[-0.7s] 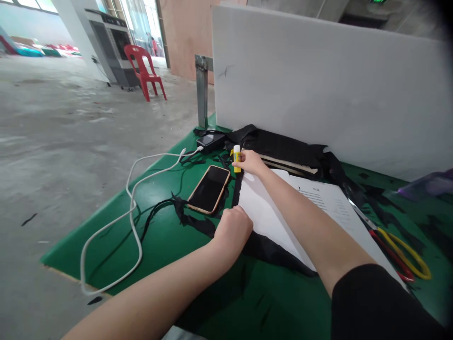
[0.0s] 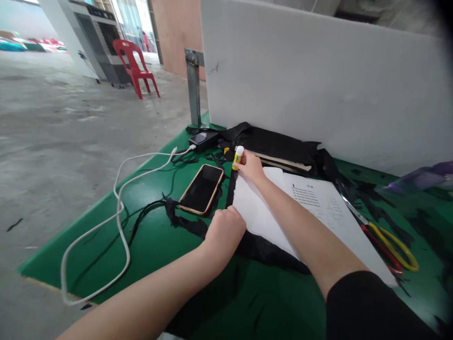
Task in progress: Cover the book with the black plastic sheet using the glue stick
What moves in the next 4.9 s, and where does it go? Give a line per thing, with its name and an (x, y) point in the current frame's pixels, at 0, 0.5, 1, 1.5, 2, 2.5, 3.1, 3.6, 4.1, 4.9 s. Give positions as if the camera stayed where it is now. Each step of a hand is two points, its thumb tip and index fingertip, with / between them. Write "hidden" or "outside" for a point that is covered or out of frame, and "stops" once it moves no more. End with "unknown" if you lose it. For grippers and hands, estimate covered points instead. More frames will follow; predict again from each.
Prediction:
yellow glue stick: (234, 157) (236, 155) (253, 168) (264, 195) (264, 198) (272, 198) (254, 231) (256, 233) (265, 245) (244, 339)
black plastic sheet: (255, 247) (255, 247) (253, 246) (243, 241) (249, 245) (248, 244) (249, 251) (251, 253) (247, 252) (221, 269)
left hand: (226, 220)/(229, 226) (228, 220)/(229, 225) (227, 218)/(229, 223) (230, 200)/(224, 205) (228, 222)/(221, 225) (228, 240)/(218, 243) (229, 244)/(225, 244) (233, 250)/(230, 249) (227, 256)/(225, 253) (229, 239)/(222, 226)

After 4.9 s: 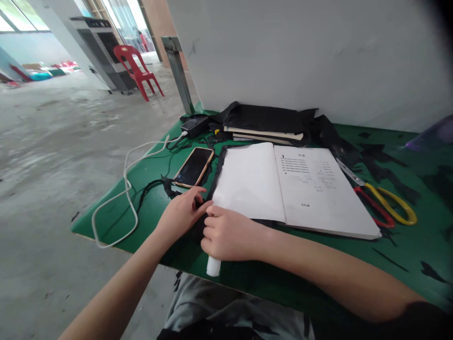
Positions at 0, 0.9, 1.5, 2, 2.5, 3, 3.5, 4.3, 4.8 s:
yellow glue stick: (214, 264) (237, 165) (227, 171) (223, 177) (219, 180) (230, 181) (228, 183) (232, 170) (224, 179)
black plastic sheet: (202, 223) (223, 232) (217, 228) stops
left hand: (210, 202)/(207, 194) (206, 216)/(207, 199) (200, 209)/(203, 197) (194, 205)/(197, 194) (196, 197)/(196, 187) (207, 193)/(203, 186) (206, 189)/(206, 185) (207, 188)/(207, 181) (208, 187)/(208, 180)
right hand: (210, 235)/(215, 241) (234, 160)/(232, 170) (226, 160)/(227, 173) (218, 172)/(222, 179) (212, 179)/(218, 185) (222, 169)/(226, 172) (226, 168)/(220, 162) (220, 176)/(223, 183) (214, 185)/(223, 185)

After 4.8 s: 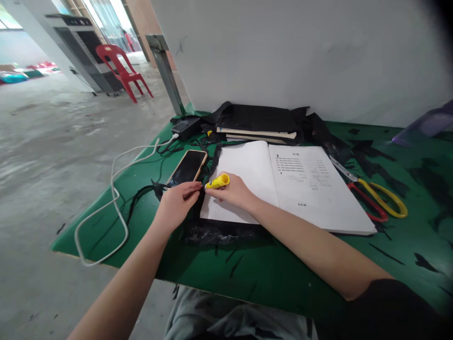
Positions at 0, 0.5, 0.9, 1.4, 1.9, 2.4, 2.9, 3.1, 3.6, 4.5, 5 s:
yellow glue stick: (218, 182) (218, 183) (214, 189) (209, 198) (213, 208) (236, 160) (236, 166) (237, 166) (234, 172) (213, 147) (208, 163)
black plastic sheet: (212, 232) (213, 232) (213, 232) (213, 229) (223, 234) (223, 235) (221, 234) (221, 235) (226, 235) stops
left hand: (202, 192)/(202, 185) (199, 186)/(201, 182) (201, 184)/(203, 183) (207, 183)/(208, 184) (204, 183)/(208, 185) (214, 209)/(212, 195) (204, 212)/(203, 198) (202, 212)/(203, 204) (210, 214)/(209, 213) stops
right hand: (208, 190)/(217, 189) (207, 191)/(215, 190) (204, 200)/(212, 196) (198, 217)/(205, 210) (208, 222)/(210, 214) (226, 164)/(230, 173) (227, 170)/(227, 177) (226, 170)/(226, 178) (229, 177)/(219, 161) (210, 158)/(214, 146) (207, 172)/(208, 161)

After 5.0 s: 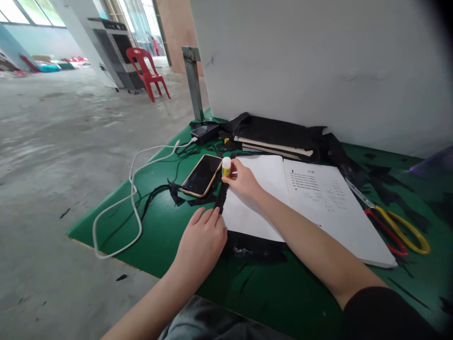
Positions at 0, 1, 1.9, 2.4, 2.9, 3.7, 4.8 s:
yellow glue stick: (226, 170) (216, 200) (220, 196) (225, 172) (248, 188) (235, 215) (226, 222)
black plastic sheet: (242, 246) (239, 247) (238, 246) (237, 246) (232, 248) (226, 248) (220, 251)
left hand: (225, 226)/(224, 220) (223, 239)/(221, 225) (222, 244)/(221, 231) (218, 237)/(219, 230) (203, 232)/(210, 222) (203, 249)/(198, 235) (201, 253)/(199, 241)
right hand: (224, 179)/(226, 168) (219, 214)/(221, 198) (223, 212)/(223, 199) (223, 182)/(224, 172) (246, 198)/(247, 188) (235, 223)/(230, 211) (230, 229)/(216, 218)

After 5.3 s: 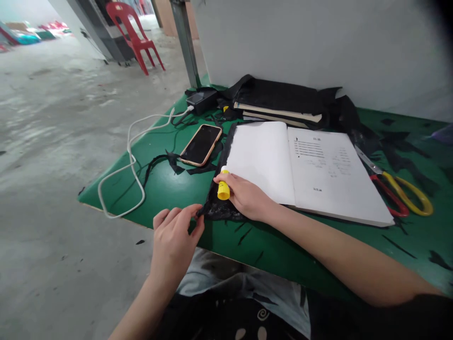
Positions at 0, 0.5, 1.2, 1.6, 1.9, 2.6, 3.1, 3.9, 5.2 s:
yellow glue stick: (224, 185) (225, 185) (226, 185) (227, 183) (227, 183) (226, 184) (233, 190) (227, 193) (230, 188)
black plastic sheet: (219, 211) (222, 211) (220, 209) (218, 207) (217, 207) (216, 204) (218, 205) (214, 202) (215, 202)
left hand: (199, 215)/(200, 209) (205, 215)/(209, 206) (205, 201)/(202, 202) (202, 199)/(199, 198) (202, 198)/(200, 197) (210, 212)/(203, 204) (208, 212)/(205, 209) (210, 213)/(207, 211) (211, 213)/(209, 212)
right hand: (228, 192)/(214, 182) (229, 194)/(215, 182) (226, 199)/(217, 185) (223, 206)/(218, 184) (223, 206)/(218, 185) (224, 205)/(217, 187) (227, 201)/(221, 191) (217, 209)/(215, 195) (222, 208)/(218, 189)

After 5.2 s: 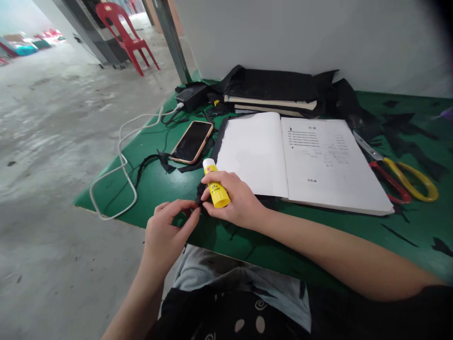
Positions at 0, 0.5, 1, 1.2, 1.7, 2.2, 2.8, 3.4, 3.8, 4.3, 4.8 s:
yellow glue stick: (215, 184) (215, 184) (212, 190) (210, 193) (215, 186) (207, 183) (206, 189) (228, 161) stops
black plastic sheet: (202, 198) (202, 201) (197, 204) (197, 203) (199, 202) (198, 203) (194, 205) (221, 205) stops
left hand: (198, 210)/(197, 209) (197, 210)/(195, 211) (202, 209)/(195, 201) (194, 205)/(193, 205) (194, 205)/(192, 208) (197, 207)/(194, 208) (195, 204)/(190, 207) (199, 203)/(198, 188) (201, 206)/(208, 197) (205, 210)/(211, 200) (202, 214)/(209, 202)
right hand: (208, 204)/(202, 185) (207, 202)/(202, 186) (205, 205)/(197, 193) (206, 204)/(196, 195) (209, 202)/(200, 190) (208, 195)/(195, 183) (207, 196)/(192, 189) (220, 162)/(218, 153) (225, 156)/(222, 153) stops

